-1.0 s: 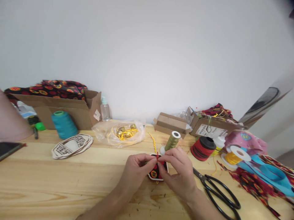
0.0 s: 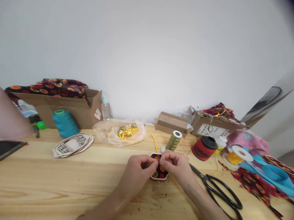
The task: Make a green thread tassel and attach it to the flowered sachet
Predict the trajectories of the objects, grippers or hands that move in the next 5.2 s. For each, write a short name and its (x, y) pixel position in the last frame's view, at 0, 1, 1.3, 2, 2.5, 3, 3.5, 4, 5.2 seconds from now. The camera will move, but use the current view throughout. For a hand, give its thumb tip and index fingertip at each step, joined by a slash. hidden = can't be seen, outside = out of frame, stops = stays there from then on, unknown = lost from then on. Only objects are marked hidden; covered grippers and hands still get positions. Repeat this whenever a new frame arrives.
left hand: (159, 162)/(160, 168) (159, 158)/(159, 167) (159, 160)/(160, 166) (158, 158)/(159, 164) (160, 159)/(160, 164) (158, 157)/(157, 165) (157, 156)/(155, 165) (157, 156)/(156, 163) (160, 162)/(157, 169)

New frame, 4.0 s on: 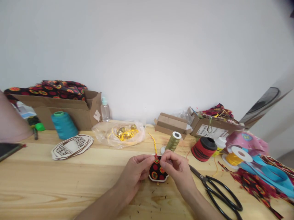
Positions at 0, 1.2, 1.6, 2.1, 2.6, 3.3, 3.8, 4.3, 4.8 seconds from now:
left hand: (156, 157)/(156, 165) (159, 163)/(156, 170) (159, 162)/(156, 169) (156, 158)/(157, 163) (155, 157)/(156, 165) (157, 158)/(158, 164) stops

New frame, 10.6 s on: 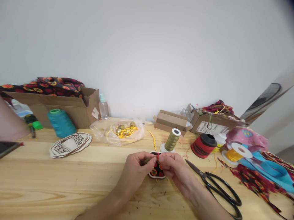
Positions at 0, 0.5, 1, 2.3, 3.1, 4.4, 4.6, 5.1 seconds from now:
left hand: (157, 159)/(160, 160) (157, 156)/(158, 159) (157, 155)/(158, 160) (156, 155)/(157, 165) (156, 156)/(158, 165) (156, 154)/(158, 164) (157, 156)/(161, 161) (158, 156)/(161, 162)
right hand: (159, 158)/(164, 165) (158, 160)/(160, 164) (156, 156)/(158, 162) (159, 158)/(160, 159) (160, 157)/(159, 159) (161, 158)/(158, 159) (160, 159)/(158, 160) (162, 158)/(159, 162)

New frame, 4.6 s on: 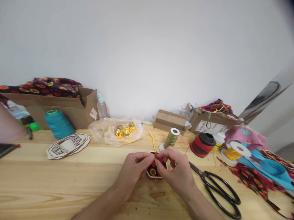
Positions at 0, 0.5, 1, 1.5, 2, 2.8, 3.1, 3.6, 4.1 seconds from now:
left hand: (156, 156)/(160, 161) (156, 156)/(160, 162) (155, 155)/(158, 163) (155, 156)/(158, 164) (155, 156)/(157, 164) (158, 160)/(159, 168) (157, 160)/(159, 169) (157, 159)/(158, 168) (154, 153)/(156, 162)
right hand: (158, 159)/(157, 160) (160, 158)/(157, 162) (160, 159)/(156, 161) (159, 157)/(157, 162) (159, 155)/(158, 160) (160, 154)/(161, 162) (160, 155)/(165, 163) (160, 155)/(161, 159) (158, 160)/(156, 164)

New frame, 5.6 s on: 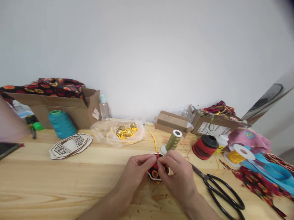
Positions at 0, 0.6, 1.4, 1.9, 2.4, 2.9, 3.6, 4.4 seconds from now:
short red cord with small gold cap: (158, 156) (157, 156) (156, 157) (158, 157) (158, 158) (160, 159) (160, 164) (160, 163)
left hand: (159, 157)/(163, 162) (157, 156)/(157, 166) (155, 156)/(159, 162) (159, 158)/(162, 167) (160, 159)/(162, 167) (161, 160)/(163, 167) (161, 166)/(164, 172) (161, 165)/(164, 171)
right hand: (162, 160)/(159, 167) (158, 164)/(159, 170) (162, 160)/(160, 161) (162, 160)/(160, 166) (164, 158)/(162, 165) (167, 157)/(165, 162) (163, 162)/(162, 167) (160, 159)/(162, 164)

